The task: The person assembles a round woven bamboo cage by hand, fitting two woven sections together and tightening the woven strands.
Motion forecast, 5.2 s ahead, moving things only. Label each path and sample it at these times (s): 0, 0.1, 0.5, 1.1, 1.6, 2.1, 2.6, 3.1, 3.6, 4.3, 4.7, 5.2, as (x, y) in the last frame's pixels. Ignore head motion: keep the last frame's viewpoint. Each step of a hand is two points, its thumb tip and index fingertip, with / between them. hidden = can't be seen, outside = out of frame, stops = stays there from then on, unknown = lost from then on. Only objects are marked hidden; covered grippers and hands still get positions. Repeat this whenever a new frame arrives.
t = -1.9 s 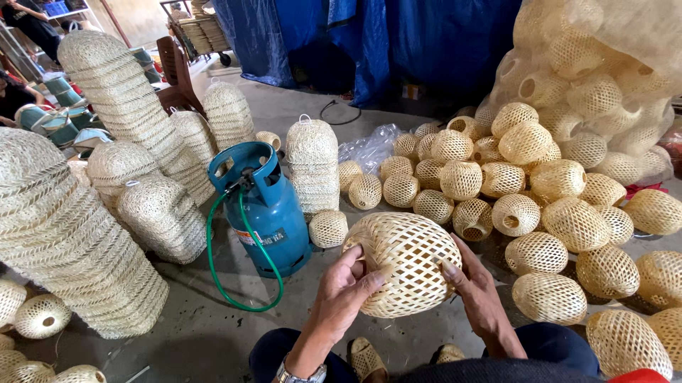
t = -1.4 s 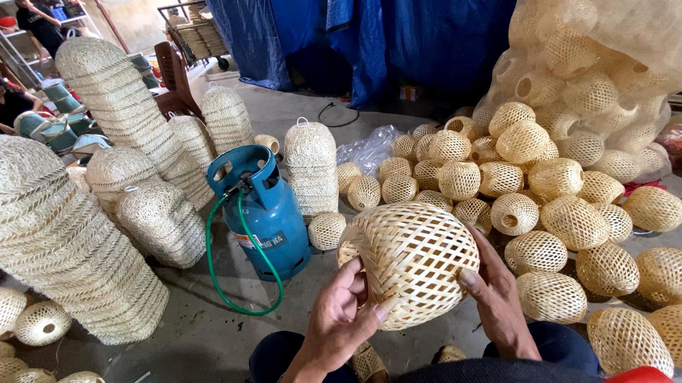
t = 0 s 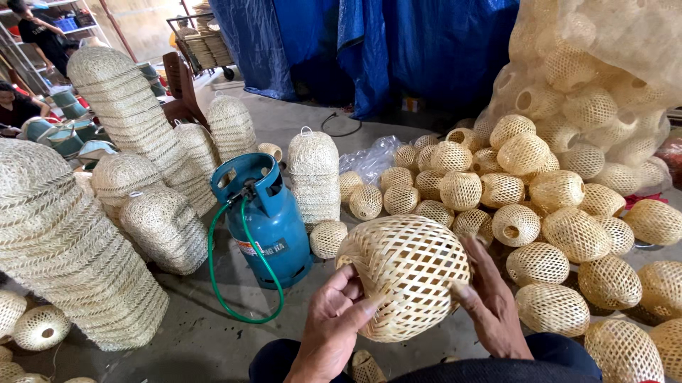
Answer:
round woven bamboo cage: (404, 277) (404, 275) (407, 269) (382, 248) (374, 247) (386, 253) (408, 271) (404, 275) (405, 276) (403, 266) (401, 280) (397, 278)
left hand: (373, 301)/(375, 263) (376, 304)/(375, 262) (376, 311)/(378, 263) (389, 309)/(375, 264) (388, 313)/(367, 259) (378, 306)/(364, 254) (364, 278)/(366, 251) (377, 283)/(378, 257) (383, 284)/(381, 259) (401, 333)/(407, 304) (394, 357)/(338, 252) (381, 326)/(346, 240)
right hand: (457, 282)/(470, 239) (453, 285)/(466, 241) (456, 287)/(475, 236) (422, 308)/(426, 282) (415, 305)/(419, 284) (430, 290)/(438, 276) (455, 278)/(473, 232) (456, 268)/(461, 244) (459, 267)/(460, 248) (433, 338)/(455, 232) (435, 335)/(446, 246) (442, 315)/(435, 249)

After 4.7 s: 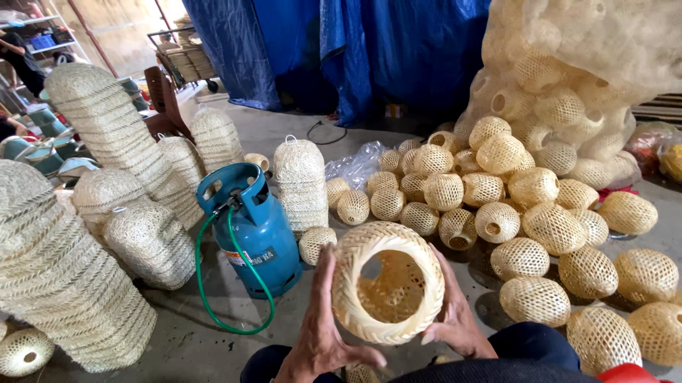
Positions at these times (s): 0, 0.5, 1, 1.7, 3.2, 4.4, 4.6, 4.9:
round woven bamboo cage: (388, 282) (385, 280) (378, 280) (377, 291) (387, 288) (386, 285) (387, 285) (387, 278)
left hand: (383, 358)/(326, 257) (369, 328)/(334, 245) (352, 301)/(330, 240) (340, 276)/(325, 245) (368, 321)/(341, 250) (360, 316)/(357, 248) (365, 308)/(346, 244) (378, 306)/(347, 242)
right hand: (422, 334)/(432, 247) (429, 314)/(421, 250) (421, 301)/(416, 253) (414, 289)/(419, 257) (415, 332)/(435, 238) (416, 307)/(414, 238) (416, 300)/(416, 240) (406, 295)/(420, 238)

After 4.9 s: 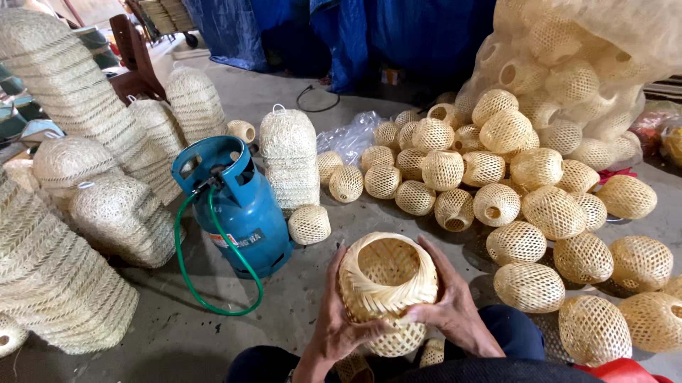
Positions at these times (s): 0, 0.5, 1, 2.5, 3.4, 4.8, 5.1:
round woven bamboo cage: (388, 290) (377, 289) (376, 289) (374, 308) stops
left hand: (379, 331)/(340, 245) (368, 318)/(332, 242) (365, 315)/(331, 239) (355, 309)/(332, 253) (362, 319)/(331, 244) (363, 324)/(334, 249) (356, 320)/(333, 248)
right hand: (411, 316)/(424, 239) (399, 310)/(415, 239) (416, 289)/(412, 240) (411, 310)/(409, 233) (396, 320)/(409, 232) (394, 316)/(410, 240) (402, 327)/(416, 236)

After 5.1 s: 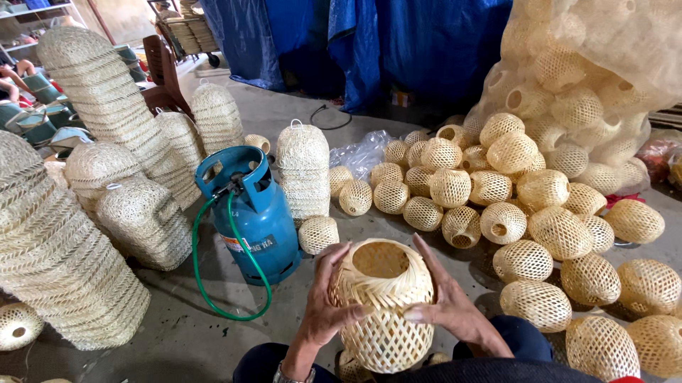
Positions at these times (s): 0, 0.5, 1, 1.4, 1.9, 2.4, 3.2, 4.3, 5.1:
round woven bamboo cage: (384, 302) (386, 291) (390, 290) (389, 298) (384, 308) (381, 311) (388, 304) (394, 294) (394, 294)
left hand: (365, 309)/(345, 245) (368, 313)/(343, 241) (373, 296)/(351, 244) (358, 292)/(347, 251) (370, 322)/(336, 247) (356, 308)/(349, 251) (371, 298)/(362, 242) (374, 294)/(360, 234) (379, 292)/(356, 238)
right hand: (407, 319)/(422, 238) (411, 325)/(429, 236) (392, 325)/(434, 239) (419, 331)/(432, 239) (414, 327)/(420, 261) (427, 316)/(418, 252) (408, 293)/(428, 242) (423, 288)/(428, 243) (415, 293)/(430, 240)

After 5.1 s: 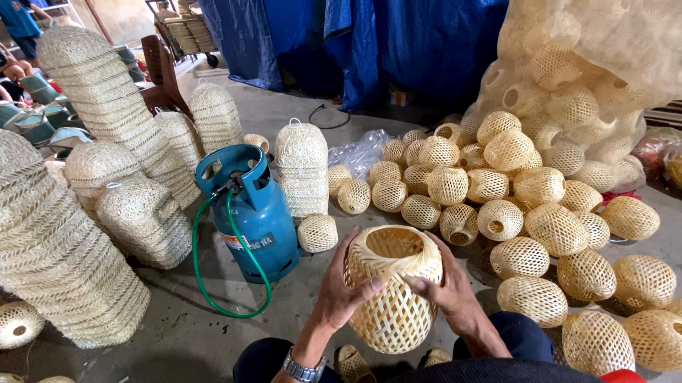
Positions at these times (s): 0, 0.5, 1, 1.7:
round woven bamboo cage: (392, 287) (391, 286) (389, 284) (390, 301)
left hand: (377, 285)/(355, 233) (378, 290)/(353, 232) (373, 295)/(349, 231) (358, 298)/(355, 248)
right hand: (413, 286)/(428, 235) (411, 294)/(427, 234) (405, 302)/(429, 230) (424, 312)/(426, 241)

